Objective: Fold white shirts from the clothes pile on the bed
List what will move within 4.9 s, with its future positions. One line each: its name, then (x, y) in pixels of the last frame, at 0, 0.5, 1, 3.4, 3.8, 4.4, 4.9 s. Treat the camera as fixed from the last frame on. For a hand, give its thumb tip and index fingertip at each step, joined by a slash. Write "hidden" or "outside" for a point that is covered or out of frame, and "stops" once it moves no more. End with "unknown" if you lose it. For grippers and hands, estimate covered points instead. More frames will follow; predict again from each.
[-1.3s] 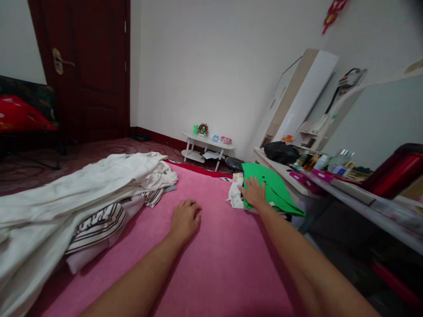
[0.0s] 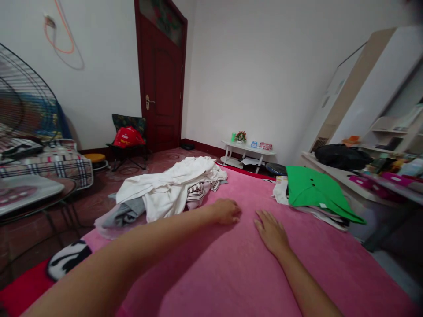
white T-shirt: (165, 178) (181, 172) (182, 166) (250, 241) (255, 239) (258, 229) (236, 230)
left hand: (239, 221)/(242, 213) (178, 190)/(177, 177) (227, 151)/(223, 154) (244, 215)/(248, 207) (233, 217)/(234, 216) (223, 175)/(221, 175) (234, 180)/(236, 180)
right hand: (258, 221)/(257, 212) (257, 221)/(257, 213) (264, 213)/(265, 208) (275, 220)/(273, 213) unknown

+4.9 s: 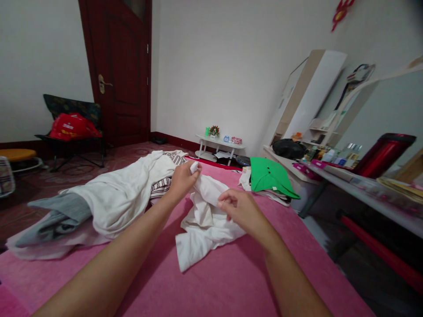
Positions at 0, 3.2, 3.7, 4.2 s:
white T-shirt: (208, 218) (242, 210) (231, 192) (228, 191)
left hand: (199, 171)/(202, 171) (130, 236)/(146, 216) (181, 141)/(185, 129) (215, 221)/(224, 217)

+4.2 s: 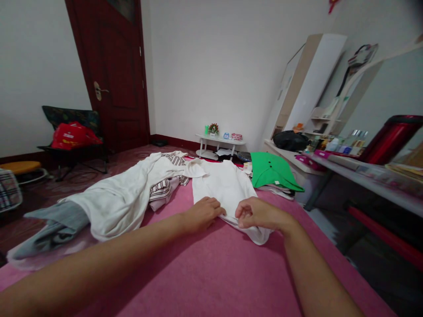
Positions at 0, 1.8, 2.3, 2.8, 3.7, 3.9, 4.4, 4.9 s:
white T-shirt: (226, 189) (222, 213) (223, 222) (224, 230) (225, 217) (225, 217) (212, 214) (207, 211)
left hand: (215, 220)/(225, 216) (165, 228)/(171, 234) unknown
right hand: (240, 226)/(238, 221) (268, 215)/(267, 214) unknown

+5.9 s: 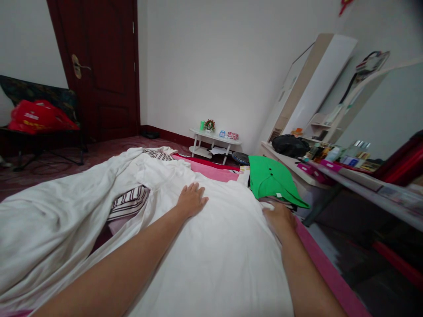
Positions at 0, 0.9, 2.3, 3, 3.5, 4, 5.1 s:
white T-shirt: (221, 242) (203, 246) (210, 234) (206, 241) (206, 241) (184, 263) (190, 269)
left hand: (207, 198)/(205, 189) (195, 194)/(201, 193) (199, 194)/(204, 191) (205, 199)/(203, 189) (187, 223)/(187, 205) (144, 231)/(137, 227) (184, 224)/(190, 202)
right hand: (265, 207)/(269, 205) (209, 224)/(207, 213) (235, 189)/(238, 181) (223, 197)/(225, 189) (236, 225)/(237, 212) (233, 233)/(230, 236) (203, 225)/(209, 213)

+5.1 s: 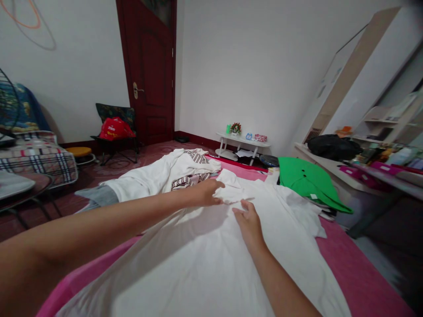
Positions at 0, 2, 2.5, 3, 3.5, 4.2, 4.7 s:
white T-shirt: (225, 242) (245, 237) (247, 231) (246, 219) (245, 218) (259, 244) hidden
left hand: (222, 204)/(225, 189) (239, 207)/(243, 197) (236, 205)/(233, 194) (236, 203)/(233, 193) (236, 203)/(232, 192) (235, 206)/(233, 195) (235, 202)/(234, 191)
right hand: (235, 209)/(240, 202) (248, 193)/(253, 183) (254, 192)/(260, 183) (230, 169)/(232, 164) (228, 170)/(229, 166) (306, 210)/(315, 209) unknown

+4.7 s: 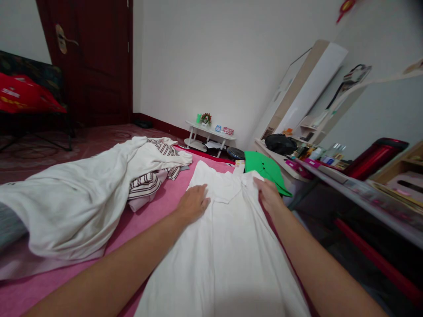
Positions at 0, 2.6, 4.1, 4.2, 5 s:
white T-shirt: hidden (216, 212) (211, 250) (207, 249) (213, 209)
left hand: (208, 198)/(207, 186) (208, 186)/(215, 174) (192, 232)/(213, 243) (176, 239)/(201, 246) unknown

